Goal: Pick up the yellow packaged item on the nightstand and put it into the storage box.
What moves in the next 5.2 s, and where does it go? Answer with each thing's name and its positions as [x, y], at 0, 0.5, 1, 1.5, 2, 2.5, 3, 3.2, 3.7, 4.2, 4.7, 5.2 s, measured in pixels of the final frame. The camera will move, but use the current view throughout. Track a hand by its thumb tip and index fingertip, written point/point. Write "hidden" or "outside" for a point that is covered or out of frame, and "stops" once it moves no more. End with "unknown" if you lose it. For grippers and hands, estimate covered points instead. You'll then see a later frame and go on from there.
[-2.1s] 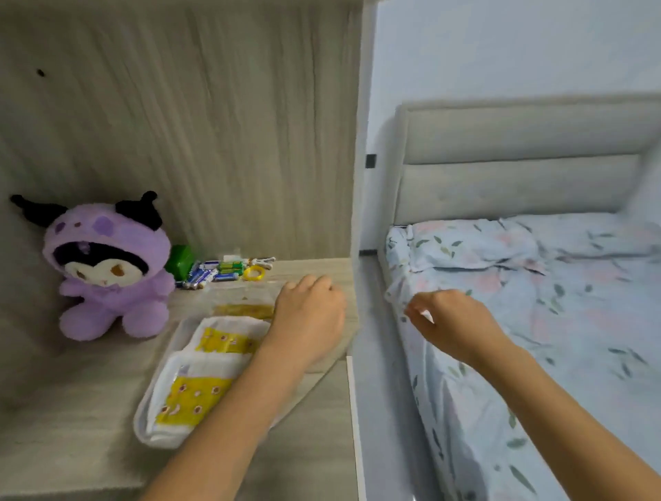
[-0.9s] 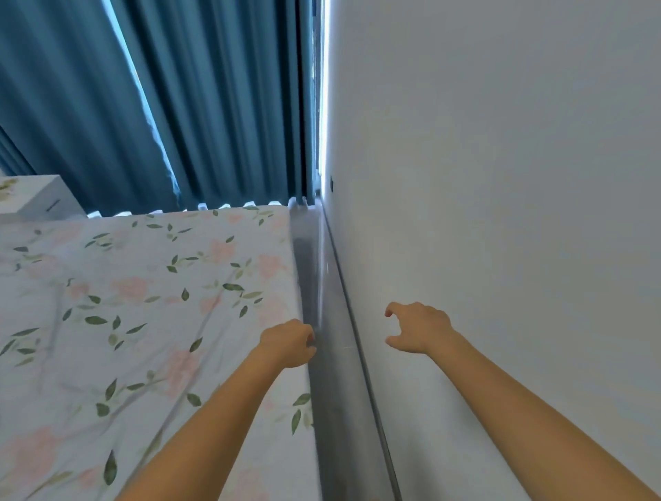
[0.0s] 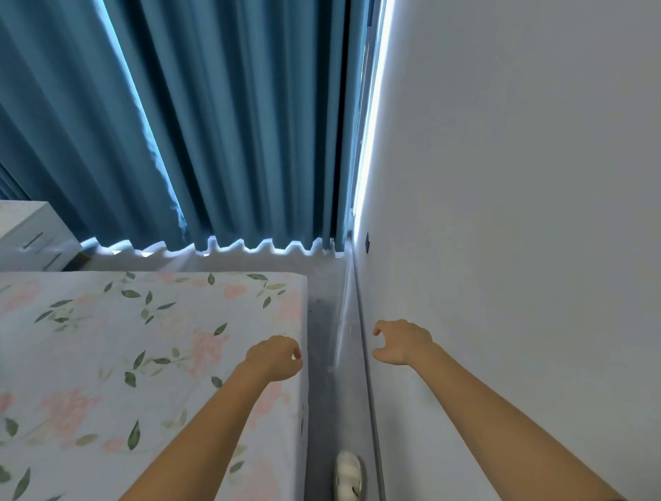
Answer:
left hand: [301, 357]/[298, 355] [330, 217]/[329, 221] [322, 173]/[322, 178] [264, 143]/[263, 147] [181, 142]/[176, 145] [72, 157]/[68, 163] outside outside outside outside outside outside
right hand: [377, 350]/[372, 330] [366, 224]/[363, 223] [353, 179]/[354, 179] [283, 131]/[284, 132] [205, 128]/[202, 130] [91, 141]/[86, 146] [9, 145]/[6, 150] outside outside outside outside outside

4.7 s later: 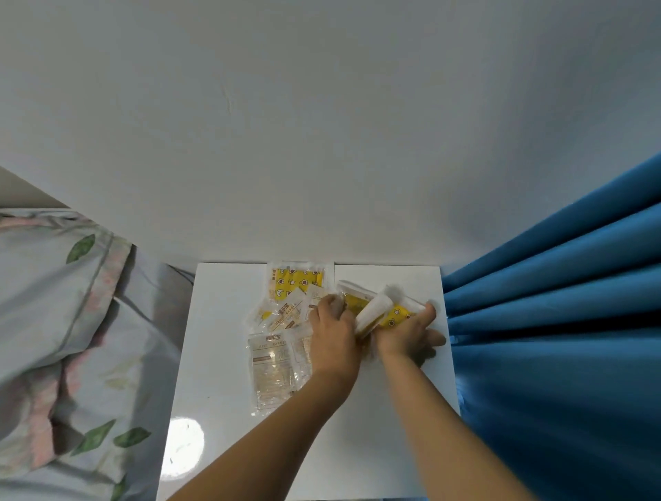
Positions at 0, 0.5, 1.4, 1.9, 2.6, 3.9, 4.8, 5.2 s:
stack of yellow patterned packets: [366, 311] [347, 315] [217, 400] [216, 404] outside hidden hidden hidden
stack of yellow patterned packets: [399, 315] [401, 326] [302, 360] [296, 353] [312, 438] hidden hidden hidden
left hand: [359, 332]/[350, 314] [358, 332]/[354, 330] [215, 376]/[233, 379] [217, 383]/[232, 386] [132, 491]/[164, 480] unknown
right hand: [381, 316]/[430, 303] [378, 328]/[402, 316] [289, 376]/[313, 365] [288, 363]/[303, 349] [286, 458]/[285, 410] unknown

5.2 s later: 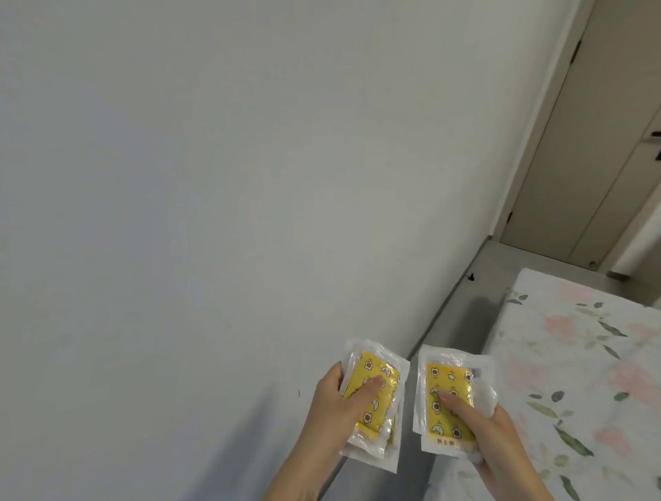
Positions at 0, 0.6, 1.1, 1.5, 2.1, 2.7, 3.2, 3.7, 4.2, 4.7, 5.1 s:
stack of yellow patterned packets: [373, 399] [444, 264] [489, 192] [509, 165] [535, 143] [596, 120] outside outside outside outside outside
stack of yellow patterned packets: [452, 402] [497, 273] [537, 196] [548, 166] [575, 147] [629, 123] outside outside outside outside outside
left hand: [379, 377]/[370, 369] [452, 246]/[445, 247] [495, 179]/[490, 180] [516, 154]/[511, 156] [541, 135]/[538, 136] [603, 113]/[602, 115] outside outside outside outside outside
right hand: [436, 394]/[441, 384] [487, 266]/[492, 264] [532, 193]/[536, 190] [543, 163]/[546, 162] [571, 145]/[573, 145] [626, 120]/[630, 121] outside outside outside outside outside

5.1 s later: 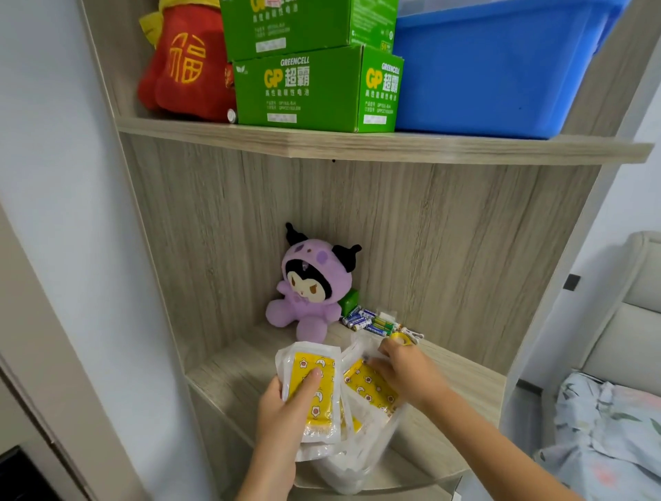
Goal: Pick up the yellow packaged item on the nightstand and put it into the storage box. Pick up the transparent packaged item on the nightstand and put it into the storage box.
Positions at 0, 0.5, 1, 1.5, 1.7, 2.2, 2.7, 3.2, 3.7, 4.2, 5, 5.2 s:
stack of yellow patterned packets: [312, 396] [338, 375] [365, 374] [372, 378] [371, 376] [370, 383] [370, 383] hidden hidden hidden hidden hidden
left hand: [320, 368]/[313, 370] [323, 348]/[327, 348] [335, 379]/[330, 362] [359, 396]/[362, 362] [360, 396]/[361, 363] [360, 398]/[360, 362] outside/[555, 482] unknown
right hand: [367, 354]/[382, 357] [342, 360]/[342, 361] [362, 378]/[374, 361] [373, 377]/[377, 355] [377, 373]/[367, 332] [398, 388]/[385, 354] outside unknown

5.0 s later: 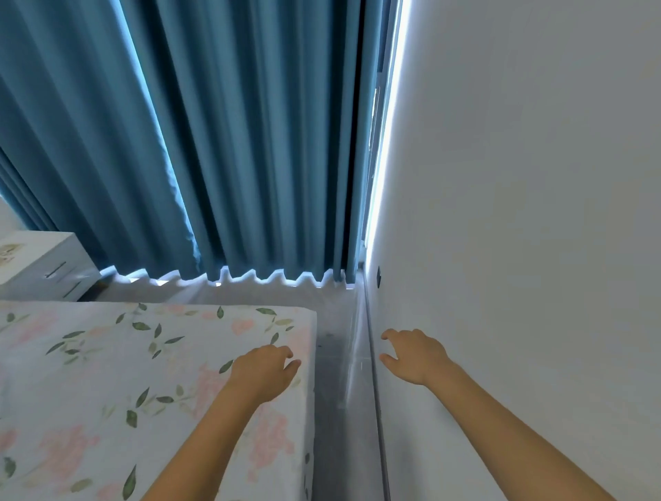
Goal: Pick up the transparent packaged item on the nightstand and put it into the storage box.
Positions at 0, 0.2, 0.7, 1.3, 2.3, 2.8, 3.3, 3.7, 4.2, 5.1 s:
stack of transparent beige packets: hidden hidden hidden hidden outside outside outside outside outside [9, 246]
left hand: [301, 355]/[294, 348] [315, 293]/[309, 290] [310, 205]/[309, 211] [257, 171]/[255, 177] [79, 180]/[81, 189] [2, 194]/outside outside outside outside outside
right hand: [380, 350]/[382, 331] [373, 279]/[375, 268] [357, 206]/[360, 206] [287, 165]/[289, 166] [99, 168]/[99, 172] [29, 184]/[30, 187] outside outside outside [0, 246]/[9, 246]

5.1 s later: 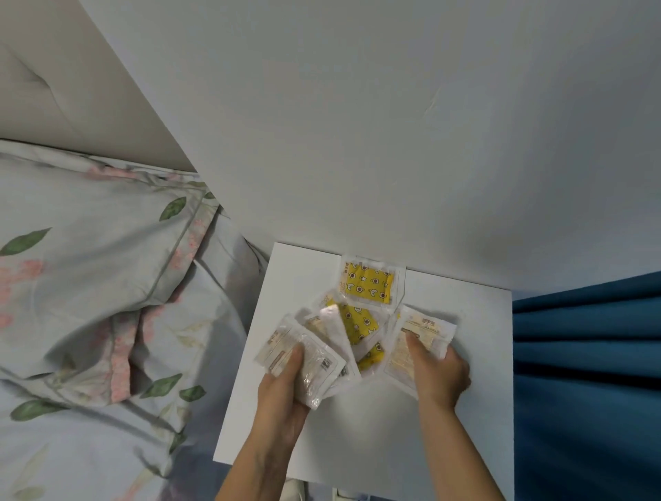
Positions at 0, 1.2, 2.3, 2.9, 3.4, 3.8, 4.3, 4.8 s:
stack of transparent beige packets: [305, 358] outside hidden hidden hidden hidden hidden hidden
stack of transparent beige packets: [418, 345] outside hidden hidden hidden hidden hidden hidden
left hand: [302, 348]/[306, 336] outside unknown
right hand: [409, 334]/[421, 340] outside/[249, 481] unknown

